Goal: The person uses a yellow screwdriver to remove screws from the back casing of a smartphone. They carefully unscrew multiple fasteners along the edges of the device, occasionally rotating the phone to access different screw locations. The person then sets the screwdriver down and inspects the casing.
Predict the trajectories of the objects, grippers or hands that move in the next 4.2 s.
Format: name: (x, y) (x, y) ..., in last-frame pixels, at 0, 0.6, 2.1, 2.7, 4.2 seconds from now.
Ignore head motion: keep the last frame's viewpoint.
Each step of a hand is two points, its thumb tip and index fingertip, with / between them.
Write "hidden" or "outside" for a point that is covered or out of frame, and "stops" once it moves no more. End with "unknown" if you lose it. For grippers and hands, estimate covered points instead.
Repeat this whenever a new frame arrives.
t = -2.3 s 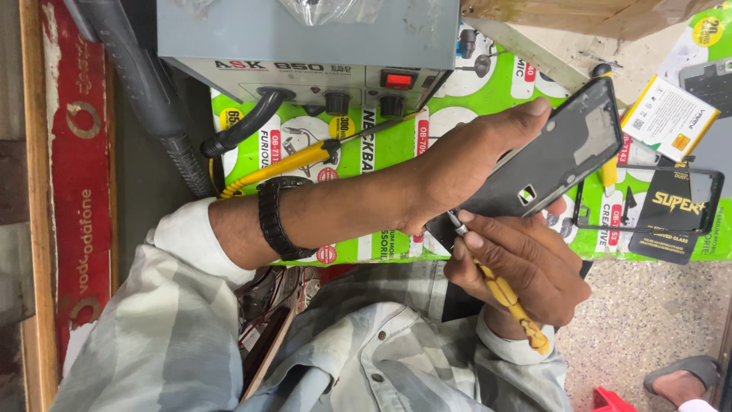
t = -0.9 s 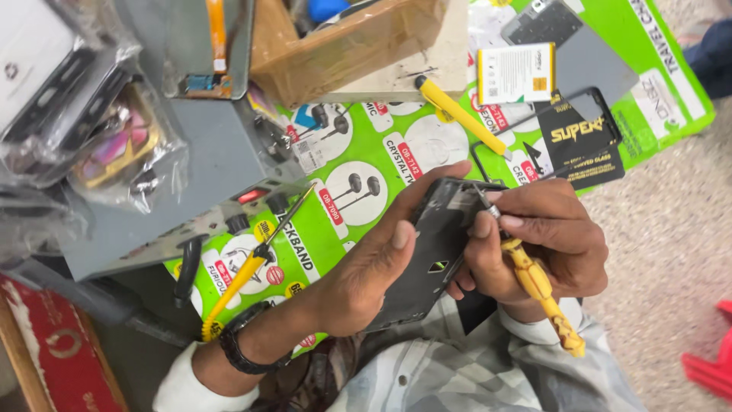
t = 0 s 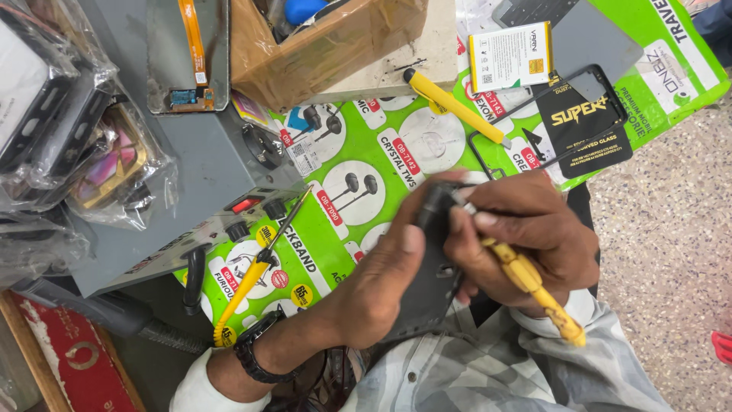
black smartphone casing: (430, 269) (417, 271) (399, 215) (380, 217) (326, 215)
yellow screwdriver: (524, 272) (502, 275) (424, 111) stops
left hand: (411, 222)/(462, 178) (399, 216)/(456, 180) (402, 221)/(414, 181) (372, 204)/(400, 181) (302, 200)/(299, 134)
right hand: (457, 220)/(492, 216) (428, 226)/(460, 230) (448, 158)/(444, 150) (428, 172)/(427, 157) (537, 142)/(544, 128)

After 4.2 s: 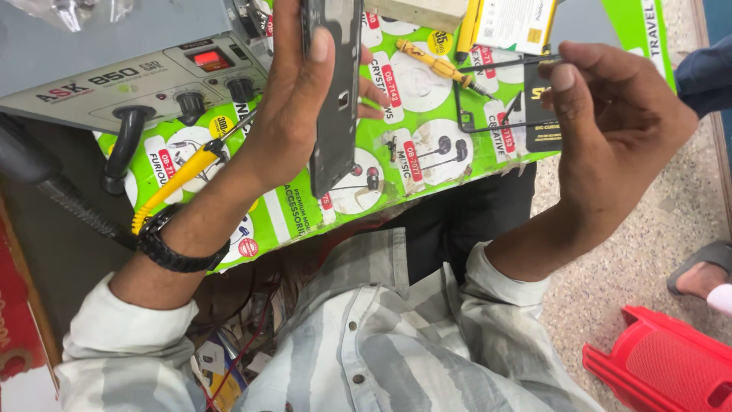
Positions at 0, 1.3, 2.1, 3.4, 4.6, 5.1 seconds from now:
black smartphone casing: (335, 89) hidden hidden (401, 165) (431, 177) (436, 185)
left hand: (319, 49)/outside (355, 215)/(370, 148) (242, 316)/(217, 207) (413, 149)/(444, 80) (474, 163)/(511, 86) (475, 166)/(509, 95)
right hand: (564, 69)/(571, 59) (442, 157)/(506, 62) (417, 274)/(389, 205) (490, 114)/(485, 74) (482, 133)/(477, 113) (489, 125)/(488, 130)

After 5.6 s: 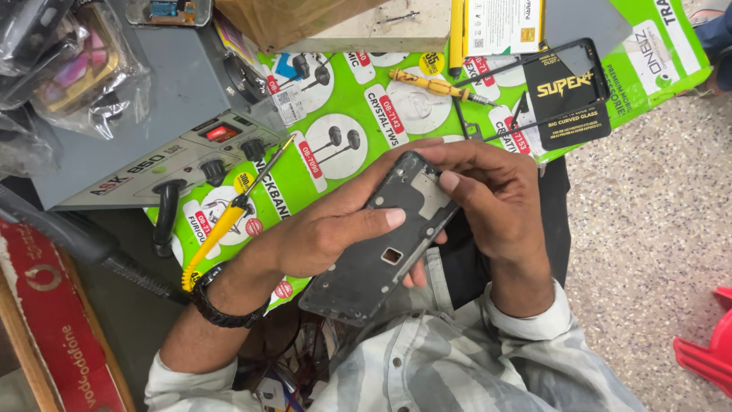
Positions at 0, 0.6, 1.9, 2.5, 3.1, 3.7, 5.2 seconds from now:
black smartphone casing: (383, 238) (357, 205) (362, 191) (367, 189) (370, 191) (368, 195) (364, 202)
yellow screwdriver: (438, 87) (428, 93) (434, 177) (422, 170) (425, 165) (421, 175) (414, 182)
left hand: (396, 216)/(432, 145) (379, 183)/(409, 149) (383, 166)/(409, 145) (384, 166)/(406, 141) (385, 173)/(404, 141) (386, 173)/(402, 142) (381, 177)/(405, 151)
right hand: (449, 176)/(429, 155) (441, 123)/(448, 95) (414, 172)/(428, 162) (409, 165)/(420, 155) (414, 161)/(420, 152) (410, 161)/(420, 157) (398, 166)/(409, 160)

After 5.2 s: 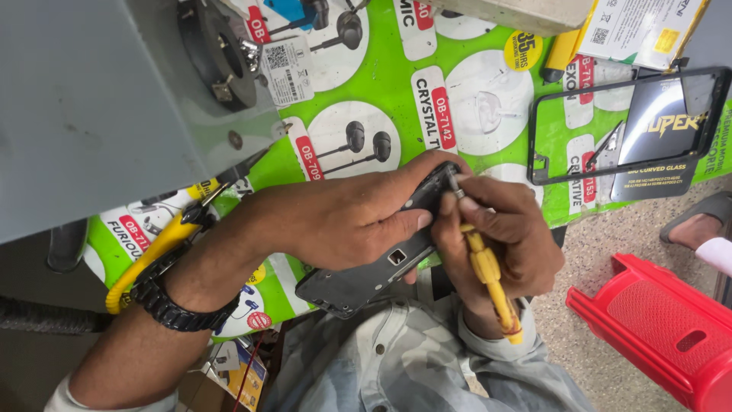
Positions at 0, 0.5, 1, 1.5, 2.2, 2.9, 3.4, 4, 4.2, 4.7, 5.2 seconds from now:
black smartphone casing: (387, 246) (379, 236) (370, 230) (379, 233) (377, 249) (427, 216) (398, 219) (400, 211) stops
yellow screwdriver: (485, 265) (439, 305) (454, 324) (427, 326) (540, 282) (523, 312) (510, 326) (504, 323) (500, 325) (499, 322) (491, 304)
left hand: (423, 221)/(460, 178) (414, 149)/(451, 114) (366, 126)/(453, 111) (376, 118)/(423, 57) (373, 144)/(464, 184) (429, 183)/(417, 111) (382, 165)/(370, 127) (379, 159)/(357, 159) (381, 162)/(362, 163) (376, 160)/(356, 170) (370, 161)/(355, 166)
right hand: (446, 201)/(471, 206) (395, 237)/(414, 238) (415, 253)/(447, 255) (380, 250)/(401, 259) (463, 224)/(509, 206) (504, 246)/(524, 257) (481, 280)/(499, 276) (470, 275)/(485, 274) (466, 274)/(484, 278) (466, 270)/(483, 278) (458, 250)/(475, 259)

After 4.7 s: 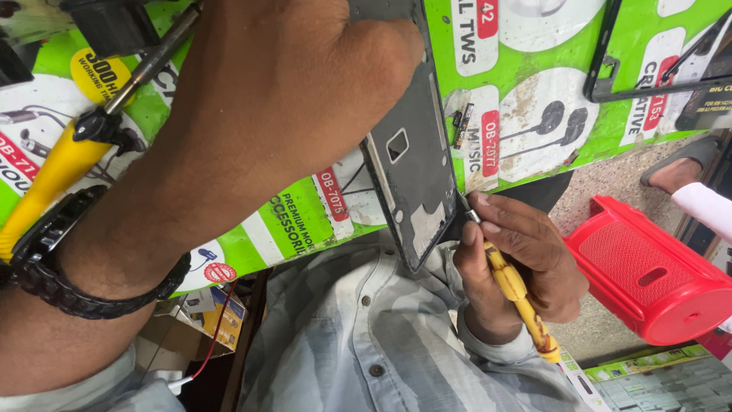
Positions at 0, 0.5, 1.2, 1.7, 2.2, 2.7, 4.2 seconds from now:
black smartphone casing: (404, 132) (405, 132) (396, 134) (391, 142) (412, 75) (410, 63) (412, 85)
yellow screwdriver: (510, 282) (505, 260) (496, 233) (525, 165) (508, 150) (505, 137) (490, 84)
left hand: (365, 41)/(332, 56) (356, 42)/(331, 49) (387, 45)/outside (394, 55)/outside (404, 20)/outside (401, 23)/outside (408, 19)/outside
right hand: (472, 217)/(493, 228) (465, 191)/(489, 203) (451, 164)/(477, 171) (464, 103)/(497, 99) (454, 103)/(477, 109) (453, 103)/(482, 103) (432, 51)/(471, 46)

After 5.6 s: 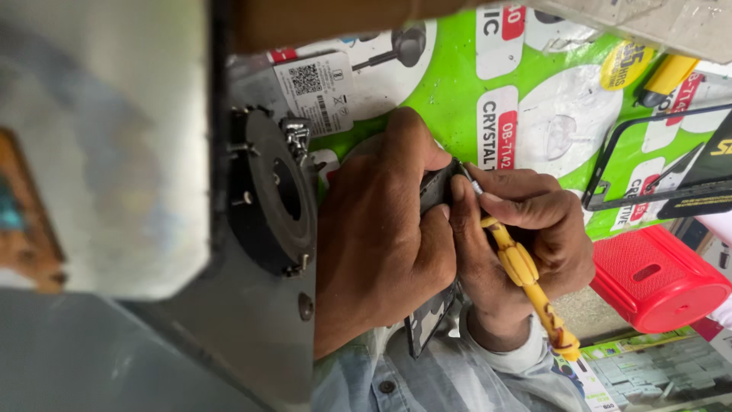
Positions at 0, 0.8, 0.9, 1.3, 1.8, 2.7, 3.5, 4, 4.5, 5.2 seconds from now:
black smartphone casing: (435, 257) (438, 257) (436, 254) (437, 268) (457, 366) outside outside outside outside outside
yellow screwdriver: (517, 263) (512, 272) (506, 273) (569, 268) (668, 86) stops
left hand: (426, 200)/(430, 162) (430, 200)/(430, 162) (428, 195)/(427, 157) (439, 215)/(430, 166) (492, 345)/(495, 305) outside outside outside outside outside
right hand: (459, 181)/(496, 200) (462, 181)/(492, 205) (462, 186)/(487, 209) (546, 206)/(563, 229) outside outside/(602, 411) outside outside outside outside

